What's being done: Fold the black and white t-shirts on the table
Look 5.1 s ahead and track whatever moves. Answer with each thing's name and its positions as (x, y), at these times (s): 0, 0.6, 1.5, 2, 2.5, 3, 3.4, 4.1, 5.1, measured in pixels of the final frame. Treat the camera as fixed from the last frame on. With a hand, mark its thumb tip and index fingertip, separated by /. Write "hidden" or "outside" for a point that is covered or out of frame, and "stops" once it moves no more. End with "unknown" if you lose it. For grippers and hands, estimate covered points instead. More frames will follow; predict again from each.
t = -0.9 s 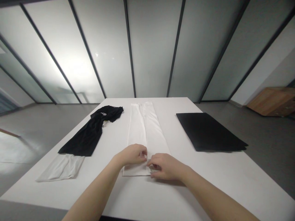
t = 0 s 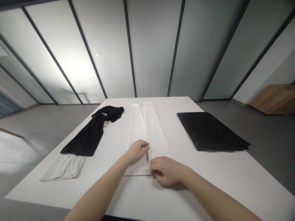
white trousers: (147, 134) (147, 134) (147, 134) (146, 135) (147, 138) (149, 150) (149, 158) (149, 161) (153, 176)
left hand: (148, 148)/(149, 146) (146, 174)/(144, 166) (146, 174)/(145, 173) (150, 164)/(144, 164) (145, 147)/(144, 145) (145, 147)/(144, 142) (144, 144)/(143, 142) (143, 142)/(142, 147) (143, 145)/(142, 148)
right hand: (159, 177)/(153, 179) (154, 179)/(150, 173) (159, 175)/(156, 176) (156, 162)/(155, 165) (157, 156)/(155, 153) (158, 155)/(153, 147) (158, 150)/(155, 148) (161, 144)/(159, 146) (161, 149)/(164, 156)

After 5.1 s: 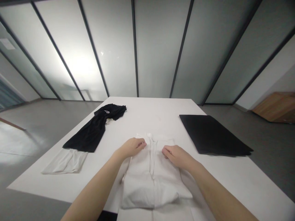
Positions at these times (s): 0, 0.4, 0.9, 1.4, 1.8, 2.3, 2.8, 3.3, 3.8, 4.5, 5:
white trousers: (153, 175) (153, 176) (153, 176) (152, 173) (155, 175) (153, 167) (154, 170) (154, 174) (154, 162) (154, 174) (154, 163)
left hand: (145, 144)/(144, 147) (138, 140)/(136, 138) (138, 135)/(136, 140) (137, 132)/(140, 134) (124, 136)/(127, 149) (132, 128)/(135, 132) (129, 128)/(129, 144) (140, 139)/(141, 138) unknown
right hand: (163, 149)/(165, 157) (170, 146)/(173, 144) (172, 144)/(177, 150) (171, 138)/(168, 140) (182, 144)/(183, 154) (173, 135)/(171, 137) (178, 135)/(184, 149) (168, 146)/(165, 145) (172, 138)/(170, 131) (168, 147)/(164, 139) (169, 140)/(170, 128)

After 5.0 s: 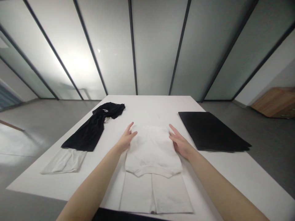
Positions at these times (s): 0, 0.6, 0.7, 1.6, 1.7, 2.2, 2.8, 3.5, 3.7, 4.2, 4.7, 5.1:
white trousers: (153, 161) (153, 164) (153, 162) (153, 148) (153, 146) (152, 137) (153, 139) stops
right hand: (168, 137)/(169, 126) (171, 158)/(163, 153) (166, 150)/(161, 147) (167, 148)/(162, 145) (167, 146)/(162, 142) (171, 147)/(165, 138) (168, 149)/(164, 142) (169, 141)/(168, 134) (169, 144)/(167, 133) (171, 153)/(167, 150) (172, 145)/(170, 140) (172, 142)/(170, 140)

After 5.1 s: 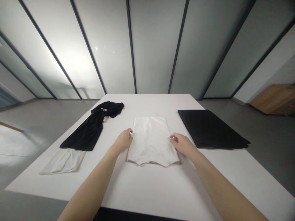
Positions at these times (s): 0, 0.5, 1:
left hand: (131, 138)/(133, 134) (149, 146)/(148, 137) (150, 147)/(149, 135)
right hand: (171, 140)/(169, 139) (157, 149)/(154, 140) (156, 149)/(154, 139)

